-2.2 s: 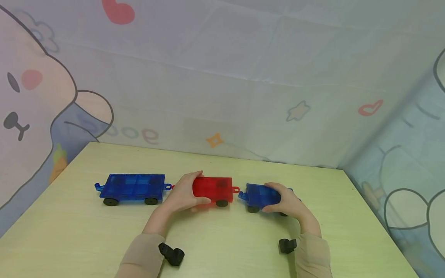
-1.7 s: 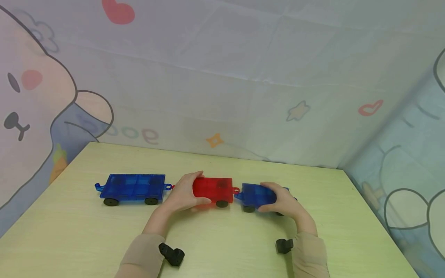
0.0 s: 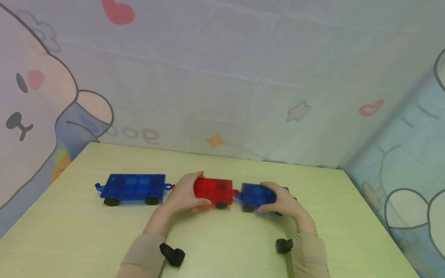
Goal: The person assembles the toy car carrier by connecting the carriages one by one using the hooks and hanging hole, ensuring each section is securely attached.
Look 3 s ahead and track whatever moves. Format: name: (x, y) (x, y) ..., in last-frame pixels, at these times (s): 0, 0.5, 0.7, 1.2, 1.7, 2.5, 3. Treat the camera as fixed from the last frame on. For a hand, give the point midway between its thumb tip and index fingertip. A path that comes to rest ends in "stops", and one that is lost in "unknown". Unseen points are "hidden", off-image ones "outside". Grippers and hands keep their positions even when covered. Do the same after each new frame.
translucent red toy carriage: (207, 191) (208, 191) (208, 192) (209, 192) (210, 192) (217, 192) (218, 192)
translucent blue toy carriage: (266, 196) (266, 196) (266, 196) (267, 196) (267, 196) (274, 197) (276, 197)

